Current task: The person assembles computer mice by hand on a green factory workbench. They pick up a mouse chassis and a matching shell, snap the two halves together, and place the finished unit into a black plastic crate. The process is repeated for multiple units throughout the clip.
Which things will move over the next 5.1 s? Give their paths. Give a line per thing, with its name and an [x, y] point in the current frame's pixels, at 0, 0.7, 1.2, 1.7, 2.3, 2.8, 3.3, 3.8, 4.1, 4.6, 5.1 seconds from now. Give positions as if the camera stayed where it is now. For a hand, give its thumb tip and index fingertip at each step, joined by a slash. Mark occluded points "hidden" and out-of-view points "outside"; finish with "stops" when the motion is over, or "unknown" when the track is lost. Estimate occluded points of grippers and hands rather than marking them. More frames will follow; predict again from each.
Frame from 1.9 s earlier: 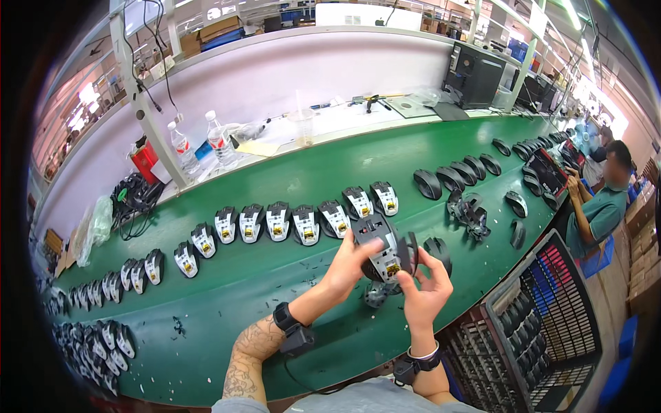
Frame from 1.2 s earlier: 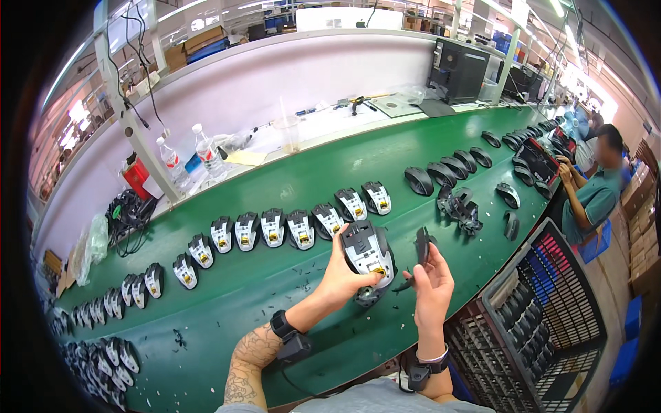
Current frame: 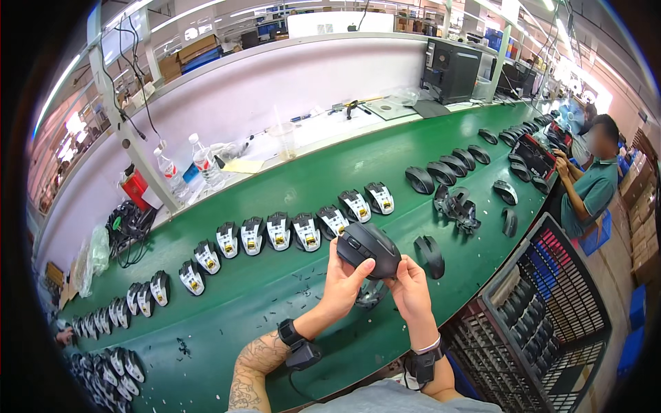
white and black mouse chassis: [367, 254] [367, 261] [370, 260] [419, 178] [428, 175] stops
black mouse top shell: [370, 249] [369, 256] [372, 254] [419, 175] [428, 174] stops
black mouse top shell: [430, 257] [430, 257] [430, 257] hidden hidden hidden hidden hidden hidden hidden [422, 246]
white and black mouse chassis: [380, 198] [380, 198] [380, 198] [380, 198] [332, 213] [322, 220] [341, 212] [337, 214] [343, 210] [378, 206] [380, 205]
white and black mouse chassis: [307, 231] [307, 231] [307, 231] [307, 231] [307, 231] [307, 231] [307, 231] [307, 231] [245, 230] [312, 237] [312, 237]
white and black mouse chassis: [279, 231] [279, 231] [279, 231] [279, 231] [279, 231] [279, 231] [232, 253] [247, 261] [272, 257] stops
white and black mouse chassis: [252, 235] [252, 235] [252, 235] [252, 235] [252, 235] [252, 235] [200, 260] [221, 252] [233, 248] stops
white and black mouse chassis: [227, 240] [227, 240] [227, 240] [227, 240] [188, 263] [163, 292] [248, 269] stops
white and black mouse chassis: [208, 257] [208, 257] [208, 257] [208, 257] [198, 259] [184, 277] [205, 276] stops
left hand: [372, 261]/[356, 237] [346, 241]/[357, 242] [337, 233]/[359, 244] [284, 236]/[266, 218] [239, 249]/[228, 234] [222, 272]/[211, 253] [274, 230]/[263, 216] [264, 251]/[247, 237] [286, 228]/[277, 207] [302, 267]/[278, 241] [368, 255]/[361, 239]
right hand: [404, 260]/[388, 260] [396, 263]/[389, 257] [377, 265]/[383, 237] [415, 180]/[428, 167] [375, 204]/[376, 181] [360, 215]/[357, 188] [368, 211]/[361, 186] [349, 229]/[350, 195] [348, 231]/[350, 197] [376, 237]/[376, 209] [414, 261]/[430, 229]

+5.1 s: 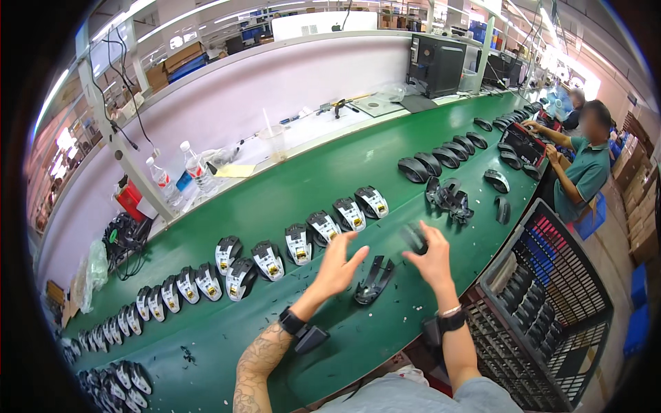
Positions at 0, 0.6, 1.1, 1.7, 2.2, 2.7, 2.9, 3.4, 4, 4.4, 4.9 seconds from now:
black mouse top shell: [415, 239] [410, 248] [431, 247] [409, 241] [405, 248] [382, 245] [377, 245] [383, 246] [379, 239] [377, 250] [377, 256]
white and black mouse chassis: [371, 201] [371, 201] [381, 196] [379, 238] [373, 245] [370, 246] [372, 245] [380, 249] [376, 243] [376, 254] [376, 260]
left hand: [364, 250]/[355, 235] [398, 239]/[397, 253] [388, 198]/[363, 174] [386, 241]/[371, 219] [381, 268]/[360, 218] [385, 265]/[353, 218] [383, 262]/[352, 214] [378, 255]/[362, 223] [378, 252]/[368, 228] [353, 230]/[366, 236] [356, 235]/[364, 243]
right hand: [408, 253]/[422, 222] [405, 264]/[420, 232] [425, 259]/[432, 243] [397, 270]/[417, 236] [394, 277]/[413, 242] [375, 275]/[403, 240] [372, 274]/[400, 242] [377, 269]/[402, 239] [410, 252]/[397, 258] [404, 257]/[400, 264] [400, 252]/[392, 257]

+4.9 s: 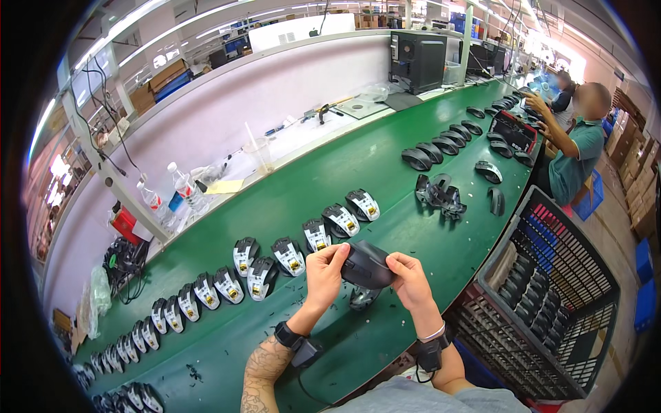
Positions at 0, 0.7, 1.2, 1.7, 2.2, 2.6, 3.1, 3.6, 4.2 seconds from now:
black mouse top shell: [367, 264] [358, 258] [356, 250] [358, 252] [374, 193] [381, 176] [387, 178] stops
white and black mouse chassis: [366, 268] [358, 263] [356, 255] [359, 257] [373, 196] [383, 177] stops
white and black mouse chassis: [362, 204] [362, 204] [362, 204] [362, 204] [362, 204] [362, 204] [346, 204] [362, 196] hidden
white and black mouse chassis: [341, 220] [341, 220] [341, 220] [341, 220] [341, 220] [341, 220] [328, 219] [342, 199] [371, 195]
white and black mouse chassis: [317, 235] [317, 235] [317, 235] [317, 235] [317, 235] [317, 235] [317, 235] [318, 237] [330, 228]
white and black mouse chassis: [289, 256] [289, 256] [289, 256] [289, 256] [289, 256] [289, 256] [289, 256] [304, 253] [317, 253]
white and black mouse chassis: [261, 279] [261, 279] [261, 279] [261, 279] [261, 279] [254, 273] [261, 264] [285, 250] [297, 243]
left hand: [344, 245]/[354, 251] [332, 240]/[349, 246] [333, 240]/[344, 242] [365, 267]/[345, 241] [295, 230]/[283, 217] [281, 284]/[254, 270] [287, 263]/[260, 258] [335, 223]/[315, 230] [351, 235]/[328, 228]
right hand: [390, 257]/[383, 263] [365, 273]/[365, 241] [375, 251]/[370, 227] [380, 261]/[380, 239] [387, 181]/[393, 181] [391, 167]/[397, 162] [351, 223]/[367, 198] [353, 201]/[371, 191] [380, 195]/[377, 193]

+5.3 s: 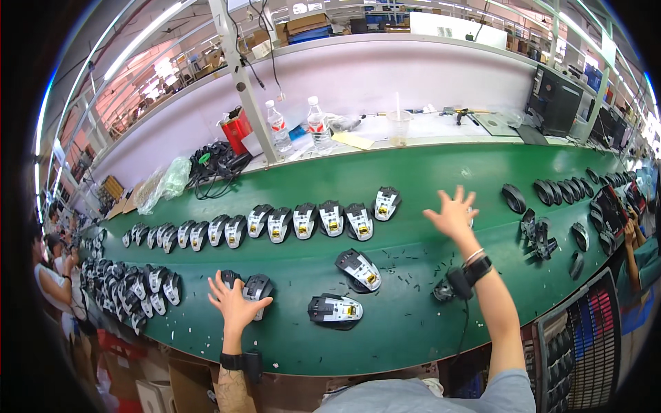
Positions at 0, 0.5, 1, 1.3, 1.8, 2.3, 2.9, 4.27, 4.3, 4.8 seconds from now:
white and black mouse chassis: [466, 217] [413, 205] [420, 201] [421, 199] [422, 197] [353, 316] [286, 305] [274, 305] stops
white and black mouse chassis: [386, 202] [386, 202] [385, 205] [391, 211] [392, 205] [347, 349] [282, 345] hidden hidden hidden
white and black mouse chassis: [229, 284] [230, 288] [232, 289] [218, 310] [239, 319] [236, 320] [236, 320] hidden hidden hidden
left hand: [268, 301]/[241, 291] [241, 294]/[235, 283] [246, 300]/[222, 281] [229, 316]/[211, 300] [261, 323]/[232, 307] [288, 317]/[273, 296] [295, 316]/[285, 289] [419, 378]/[440, 349] stops
right hand: [427, 214]/[443, 193] [400, 202]/[410, 193] [387, 211]/[403, 186] [402, 218]/[408, 189] [397, 205]/[416, 200] [377, 370]/[365, 335] [289, 358]/[274, 331] [547, 345]/[566, 338] [547, 346]/[566, 338] [538, 358]/[556, 352]

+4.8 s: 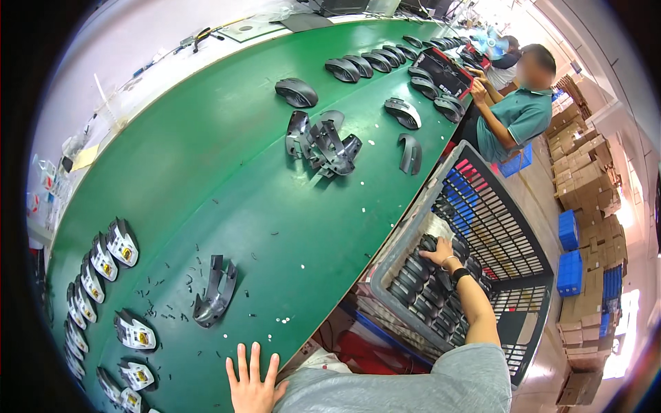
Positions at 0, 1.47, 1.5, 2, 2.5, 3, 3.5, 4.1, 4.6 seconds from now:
bunch of black mouse shells: [430, 246] [408, 272] [406, 274] [399, 285] [399, 286] [450, 248] [297, 217] [307, 214] [307, 214]
right hand: [420, 254]/[439, 238] [406, 296]/[413, 271] [404, 297]/[411, 272] [405, 308]/[401, 294] [398, 309]/[402, 293] [440, 275]/[444, 253] [324, 262]/[299, 213] [396, 247]/[382, 219] [446, 222]/[447, 214]

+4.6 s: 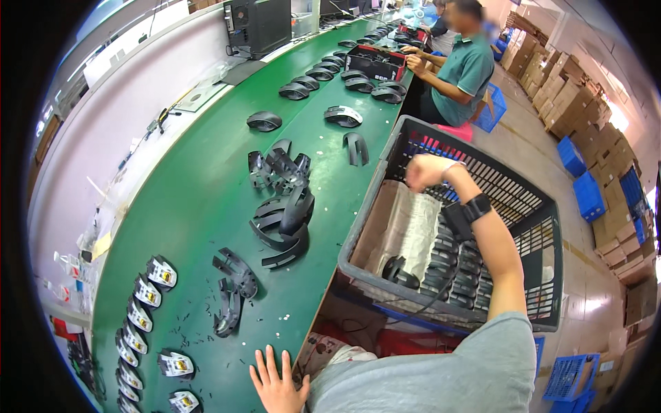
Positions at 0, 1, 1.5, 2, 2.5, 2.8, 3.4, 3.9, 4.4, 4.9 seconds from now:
bunch of black mouse shells: [441, 263] [451, 244] [446, 263] [444, 272] [442, 269] [450, 267] hidden hidden hidden [281, 253]
right hand: [414, 193]/[413, 187] [443, 246]/[456, 231] [450, 277]/[454, 245] [452, 290]/[450, 255] [451, 287]/[445, 261] [457, 280]/[455, 257] [441, 298]/[437, 283] [444, 299]/[438, 285] [455, 297]/[446, 283] [335, 264]/[308, 203]

